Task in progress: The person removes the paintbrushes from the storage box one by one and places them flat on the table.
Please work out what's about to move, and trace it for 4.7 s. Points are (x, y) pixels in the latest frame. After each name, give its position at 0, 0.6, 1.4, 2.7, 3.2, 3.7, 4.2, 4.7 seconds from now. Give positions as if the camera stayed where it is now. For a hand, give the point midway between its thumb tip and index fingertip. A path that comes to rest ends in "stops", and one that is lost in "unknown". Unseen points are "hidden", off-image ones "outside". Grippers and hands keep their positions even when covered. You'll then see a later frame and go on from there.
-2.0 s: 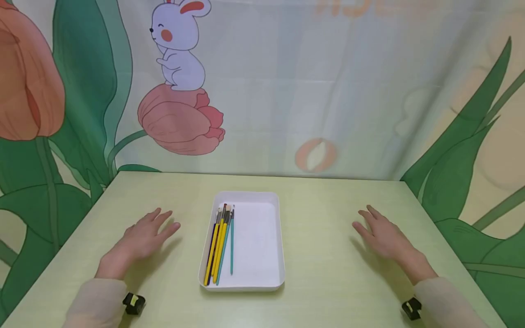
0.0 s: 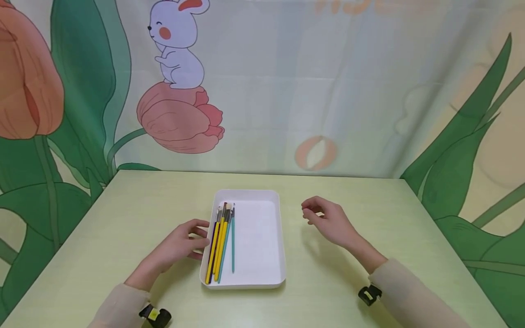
white plastic tray: (244, 240) (252, 240) (260, 241) stops
thin teal paintbrush: (234, 239) (234, 239) (234, 239) (234, 239) (249, 236) (243, 239) (239, 239) (238, 240)
left hand: (211, 224) (218, 225) (224, 226) stops
right hand: (292, 205) (284, 204) (259, 219) (245, 220) (240, 222) (235, 222) (230, 228) (229, 230)

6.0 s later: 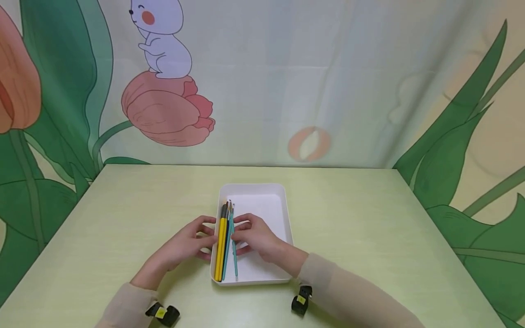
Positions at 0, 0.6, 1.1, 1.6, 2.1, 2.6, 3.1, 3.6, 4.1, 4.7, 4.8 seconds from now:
thin teal paintbrush: (234, 238) (245, 230) (255, 226) (267, 226) (280, 224) (294, 221) (312, 221) (326, 228) (334, 227) (342, 228) (343, 229)
right hand: (230, 221) (240, 213) (248, 210) (258, 210) (270, 208) (282, 206) (299, 206) (310, 211) (318, 211) (325, 213) (326, 214)

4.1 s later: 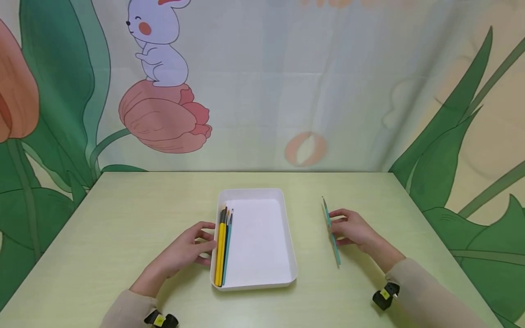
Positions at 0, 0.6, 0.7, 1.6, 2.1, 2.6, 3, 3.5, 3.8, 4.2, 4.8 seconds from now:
thin teal paintbrush: (331, 231) (339, 232) (340, 233) (346, 236) stops
right hand: (316, 215) (323, 217) (324, 218) (329, 221) (328, 221) (328, 218) (319, 210) (306, 209) (297, 209) (289, 207) (278, 207)

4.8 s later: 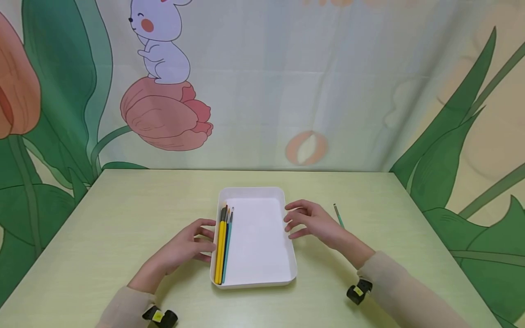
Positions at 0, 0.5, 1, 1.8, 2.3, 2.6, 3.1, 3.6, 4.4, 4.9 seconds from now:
right hand: (279, 206) (264, 213) (249, 221) (231, 227) (228, 225) (230, 221) (228, 222) (224, 231) (220, 229) (219, 229)

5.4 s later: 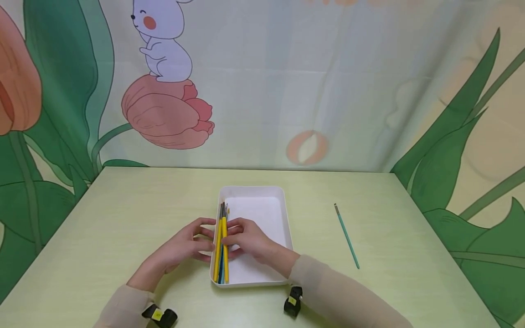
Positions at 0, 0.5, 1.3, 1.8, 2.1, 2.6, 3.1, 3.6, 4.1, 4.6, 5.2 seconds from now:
thick yellow paintbrush: (225, 240) (235, 238) (251, 232) (266, 230) (278, 232) (294, 229) (313, 231) (322, 236) (329, 238) (333, 240) (334, 239)
right hand: (221, 226) (230, 224) (244, 219) (258, 217) (268, 219) (283, 216) (299, 217) (307, 222) (313, 225) (317, 227) (318, 227)

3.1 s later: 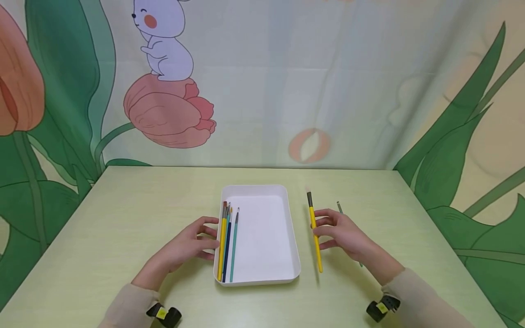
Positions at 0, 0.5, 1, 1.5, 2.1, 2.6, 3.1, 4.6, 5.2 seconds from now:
thick yellow paintbrush: (315, 229) (324, 234) (332, 236) (336, 238) stops
right hand: (301, 215) (309, 221) (316, 223) (320, 225) (321, 225) (320, 222) (318, 215) (253, 216) (236, 220)

